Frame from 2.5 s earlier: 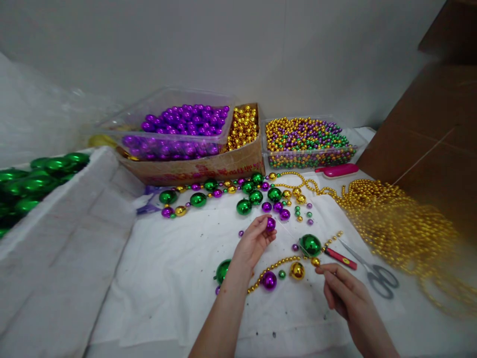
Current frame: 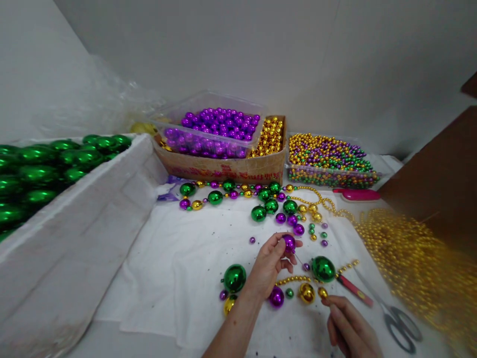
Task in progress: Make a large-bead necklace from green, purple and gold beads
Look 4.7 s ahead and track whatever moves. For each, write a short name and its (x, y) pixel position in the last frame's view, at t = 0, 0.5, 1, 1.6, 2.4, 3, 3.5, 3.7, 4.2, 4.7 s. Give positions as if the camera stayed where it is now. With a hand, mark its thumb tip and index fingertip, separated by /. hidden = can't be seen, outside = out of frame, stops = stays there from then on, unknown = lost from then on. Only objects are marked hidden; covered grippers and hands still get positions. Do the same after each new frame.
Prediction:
large purple bead: (288, 244) (281, 239) (282, 239) (295, 235) (270, 225) (270, 236) (270, 238) (270, 238) (272, 238) (290, 234)
small gold bead: (323, 293) (313, 297) (312, 298) (319, 259) (327, 261) (334, 264) hidden hidden hidden hidden
long beading needle: (306, 271) (297, 268) (296, 268) (297, 237) (294, 239) (310, 238) (305, 254) (304, 254) (291, 247) (300, 238)
left hand: (286, 241)/(292, 237) (278, 232)/(285, 239) (279, 232)/(286, 240) (287, 227)/(299, 226) (264, 219)/(276, 221) (265, 229)/(279, 233) (265, 232)/(278, 235) (266, 231)/(279, 236) (268, 233)/(280, 235) (282, 224)/(288, 220)
right hand: (330, 304)/(323, 303) (320, 305)/(308, 284) (319, 307)/(305, 284) (326, 263)/(315, 255) (307, 248)/(305, 248) (345, 253)/(337, 244) (326, 278)/(320, 265) (324, 278)/(318, 264) (303, 270)/(291, 254) (305, 245)/(298, 240)

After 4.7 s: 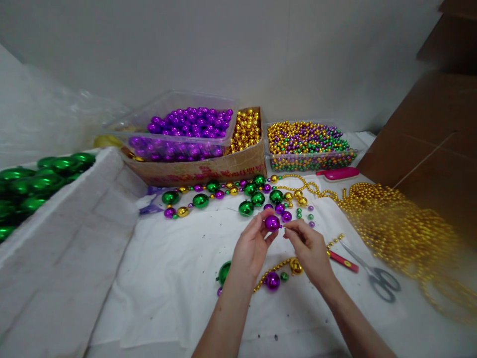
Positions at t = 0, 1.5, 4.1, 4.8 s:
large purple bead: (272, 224) (331, 244) (297, 249) (297, 249)
long beading needle: (282, 226) (443, 132) (360, 222) (333, 227)
unfinished large-bead necklace: (268, 276) (262, 281) (240, 261) (240, 261)
small purple bead: (312, 224) (312, 224) (312, 224) (299, 224)
left hand: (263, 216)/(270, 211) (308, 269)/(298, 230) (255, 339)/(273, 285) (312, 225)/(320, 226)
right hand: (288, 231)/(281, 228) (394, 175)/(393, 179) (367, 246)/(365, 243) (347, 258)/(338, 254)

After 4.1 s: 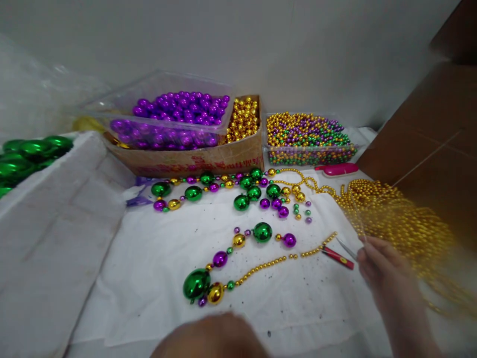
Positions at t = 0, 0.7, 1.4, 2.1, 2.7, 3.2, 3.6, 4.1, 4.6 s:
long beading needle: (361, 221) (331, 224) (317, 234) (328, 228) (333, 231) (312, 236) (310, 238) stops
small purple bead: (309, 220) (297, 220) (283, 221) (300, 226) (312, 230) stops
small green bead: (308, 212) (308, 212) (308, 212) (308, 212) (298, 207) (288, 202) (287, 204) stops
left hand: (247, 355)/(268, 288) (310, 222)/(317, 223) (285, 219)/(285, 215) (300, 223)/(302, 218) (309, 214)/(315, 213) (292, 202)/(292, 201) (292, 207)/(290, 201) (292, 207)/(288, 201) (292, 209)/(284, 199)
right hand: (367, 245)/(364, 241) (344, 256)/(335, 252) (336, 266)/(327, 262) (346, 260)/(333, 254) (347, 261)/(335, 253) (337, 269)/(325, 269) (335, 274)/(323, 271) stops

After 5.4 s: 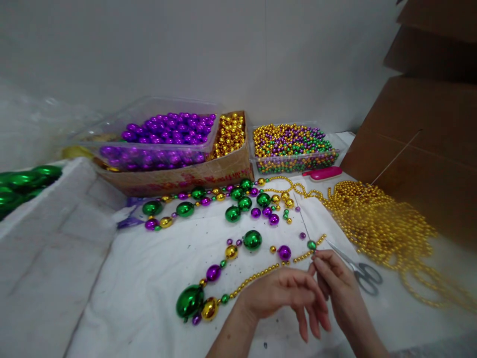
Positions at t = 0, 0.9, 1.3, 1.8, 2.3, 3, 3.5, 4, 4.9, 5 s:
long beading needle: (304, 224) (322, 226) (322, 226) (314, 227) (307, 229) (276, 258) (279, 256) (284, 258) (270, 264) (270, 263)
small green bead: (312, 245) (330, 256) (330, 254) (324, 254) (317, 255) (297, 288) (296, 282) (298, 281) (281, 293) (282, 293)
large gold bead: (286, 197) (286, 197) (286, 196) (285, 194) (270, 216) (241, 229) (247, 236) (244, 241) (245, 235) (243, 236)
left hand: (315, 294)/(325, 309) (286, 203)/(289, 203) (287, 203)/(292, 203) (287, 211)/(294, 210) (266, 213)/(271, 209) (249, 225)/(247, 217) (260, 235)/(250, 214) (265, 240)/(257, 220) (250, 230)/(253, 223) (251, 231)/(253, 222)
right hand: (317, 259)/(314, 261) (334, 265)/(332, 267) (334, 263)/(331, 265) (327, 261)/(324, 264) (321, 264)/(319, 266) (303, 294)/(301, 304) (302, 291)/(301, 298) (302, 290)/(301, 294) (281, 299)/(275, 286) (282, 297)/(276, 284)

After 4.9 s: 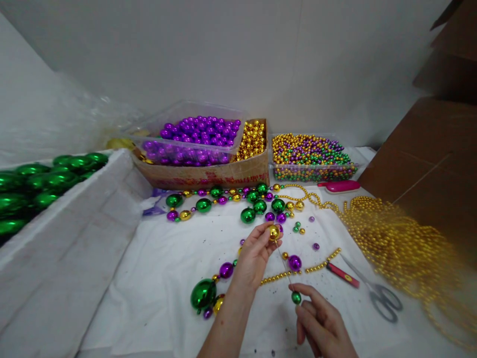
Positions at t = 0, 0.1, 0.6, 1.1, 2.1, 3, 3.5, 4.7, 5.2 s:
large purple bead: (294, 264) (294, 264) (294, 264) (294, 264) (294, 264) (294, 264) (294, 264) (294, 264) (307, 267)
small gold bead: (285, 257) (285, 257) (285, 257) (285, 257) (285, 257) (285, 257) (285, 257) hidden (290, 268)
long beading needle: (285, 267) (285, 266) (298, 250) (293, 248) (296, 242) (285, 248) (279, 242) (304, 226) (361, 201)
unfinished large-bead necklace: (227, 272) (227, 272) (227, 272) (227, 272) (227, 272) (227, 272) (227, 272) (227, 272) (259, 279)
small green bead: (296, 297) (297, 297) (310, 278) (299, 275) (296, 280) (296, 280) (296, 280) (296, 280) (313, 265)
large gold bead: (274, 233) (273, 233) (265, 237) (273, 222) (261, 232) (260, 233) (261, 233) (323, 286) (326, 259)
left hand: (270, 231)/(272, 224) (271, 231)/(272, 224) (259, 231)/(269, 227) (268, 217)/(274, 216) (255, 227)/(261, 225) (254, 229)/(258, 227) (256, 230)/(261, 228) (311, 216)/(314, 217) (283, 250)/(285, 231)
right hand: (297, 303)/(288, 290) (297, 302)/(289, 289) (310, 284)/(302, 272) (301, 260)/(300, 266) (340, 268)/(328, 257) (312, 275)/(295, 260) (297, 267)/(279, 249) (308, 245)/(306, 249) (367, 216)/(363, 215)

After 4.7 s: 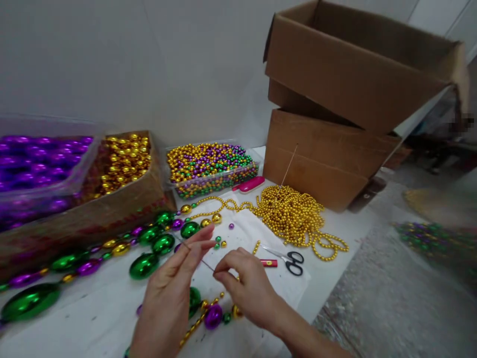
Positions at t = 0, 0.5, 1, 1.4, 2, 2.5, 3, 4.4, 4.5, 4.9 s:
large purple bead: (213, 316) (212, 306) (181, 299) (189, 294) stops
small gold bead: hidden (195, 321) (171, 303) hidden hidden hidden (184, 295) hidden hidden hidden
long beading needle: (201, 260) (242, 210) (242, 228) (242, 238) (249, 242) (250, 242) (248, 241) (218, 291) stops
unfinished large-bead necklace: (193, 315) outside outside outside stops
small purple bead: (239, 259) (239, 259) (239, 259) (239, 259) (239, 259) (239, 259) hidden (175, 277) (174, 278) (182, 283)
small green bead: (227, 318) (219, 297) (191, 294) (199, 293) stops
large gold bead: (236, 310) (217, 292) (192, 292) (204, 297) stops
left hand: (202, 246)/(209, 243) (191, 298)/(191, 272) (173, 324)/(175, 293) (189, 286)/(189, 270) (217, 252)/(222, 248) (216, 256)/(220, 251) (242, 262)/(249, 260) (172, 280)/(174, 269) (171, 280)/(175, 269) (179, 282)/(183, 272)
right hand: (215, 275)/(212, 282) (249, 222)/(247, 221) (256, 221)/(259, 221) (254, 258)/(256, 260) (261, 262)/(262, 264) (262, 262)/(263, 264) (262, 262)/(262, 264) (242, 306)/(244, 312) stops

